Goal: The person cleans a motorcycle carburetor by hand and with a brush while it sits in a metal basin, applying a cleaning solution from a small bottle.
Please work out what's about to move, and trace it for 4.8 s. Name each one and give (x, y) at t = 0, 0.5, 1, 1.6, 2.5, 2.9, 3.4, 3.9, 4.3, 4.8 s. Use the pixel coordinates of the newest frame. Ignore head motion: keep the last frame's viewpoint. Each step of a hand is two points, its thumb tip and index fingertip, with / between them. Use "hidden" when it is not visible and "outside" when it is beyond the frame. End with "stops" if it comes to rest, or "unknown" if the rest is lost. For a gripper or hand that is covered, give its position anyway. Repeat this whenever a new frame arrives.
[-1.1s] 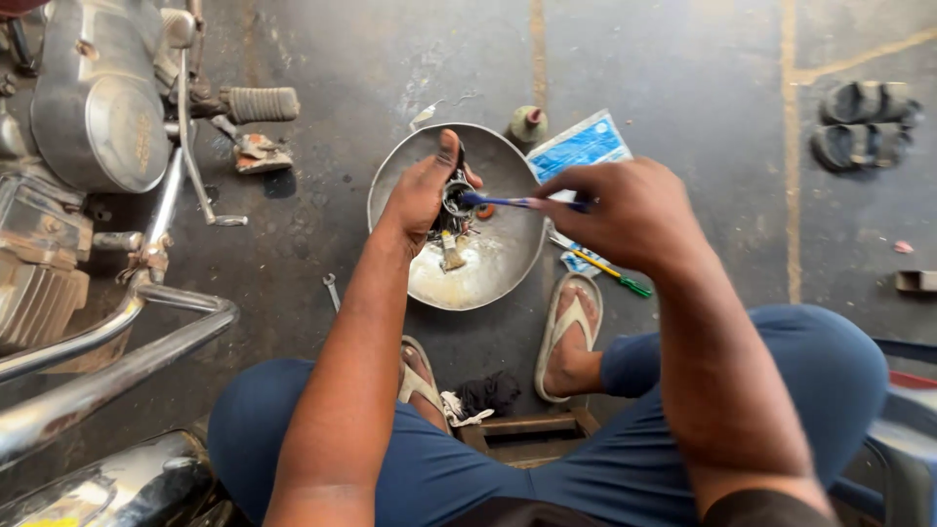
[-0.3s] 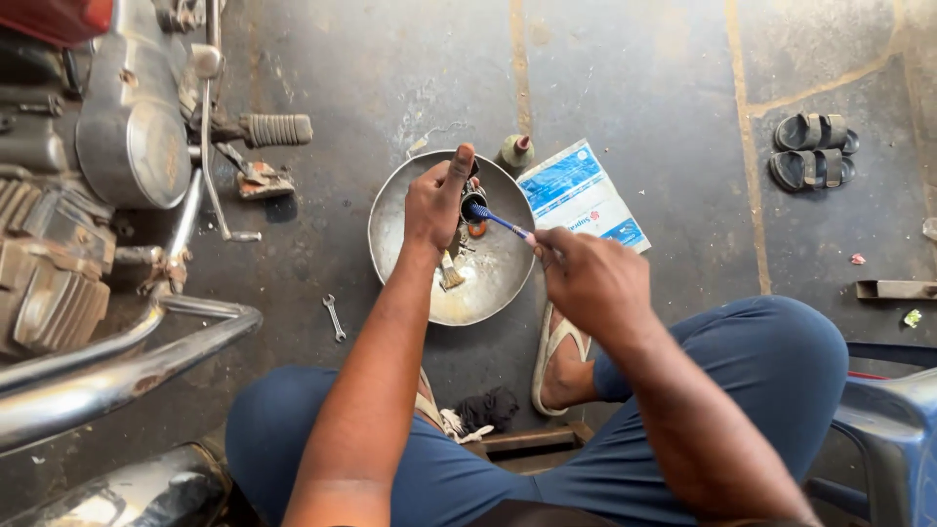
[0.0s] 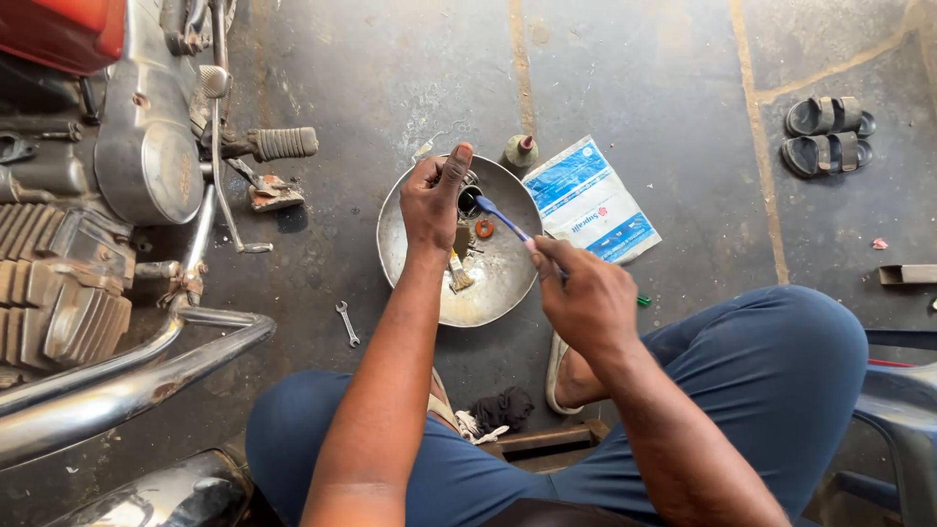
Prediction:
metal carburetor body: (467, 198) (464, 192) (474, 193) (474, 217) (475, 219) (469, 221) (420, 199) (428, 183) (452, 207) (462, 217)
blue toothbrush: (520, 233) (528, 254) (514, 235) (543, 237) (511, 221) (510, 214) (489, 219) (496, 218) (512, 207) (519, 214)
left hand: (462, 151)/(461, 182) (437, 177)/(458, 176) (465, 175)/(466, 176) (444, 179)/(488, 196) (469, 166)/(502, 203) (462, 163)/(492, 204) (404, 147)/(419, 174) (379, 136)/(428, 165) (416, 152)/(467, 192) (414, 152)/(480, 202)
right hand: (534, 251)/(539, 239) (545, 286)/(551, 267) (532, 258)/(531, 247) (565, 255)/(563, 234) (537, 236)/(532, 225) (526, 226)/(521, 216) (498, 225)/(500, 221) (508, 227)/(508, 227) (526, 214)/(526, 205) (537, 224)/(533, 217)

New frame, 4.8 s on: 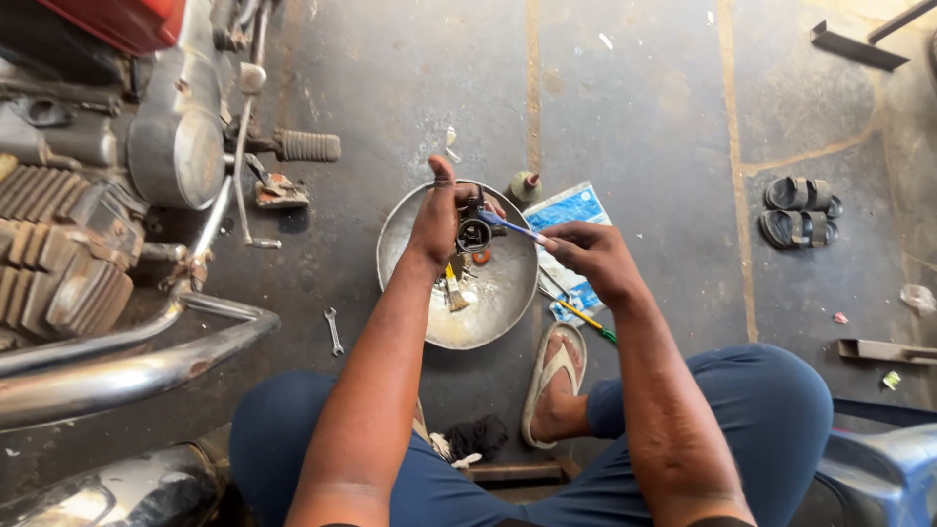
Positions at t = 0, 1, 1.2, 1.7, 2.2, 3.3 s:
metal carburetor body: (473, 227) (436, 191) (443, 190) (440, 204) (417, 209) (413, 210)
blue toothbrush: (524, 231) (473, 270) (461, 270) (494, 216) (450, 233) (500, 268)
left hand: (436, 159)/(490, 215) (408, 146)/(428, 166) (424, 151)/(429, 168) (403, 157)/(433, 178) (370, 180)/(400, 177) (366, 177)/(381, 166)
right hand: (541, 242)/(537, 236) (482, 275)/(489, 275) (467, 280)/(472, 277) (513, 231)/(514, 225) (459, 264)/(470, 251) (514, 283)/(507, 279)

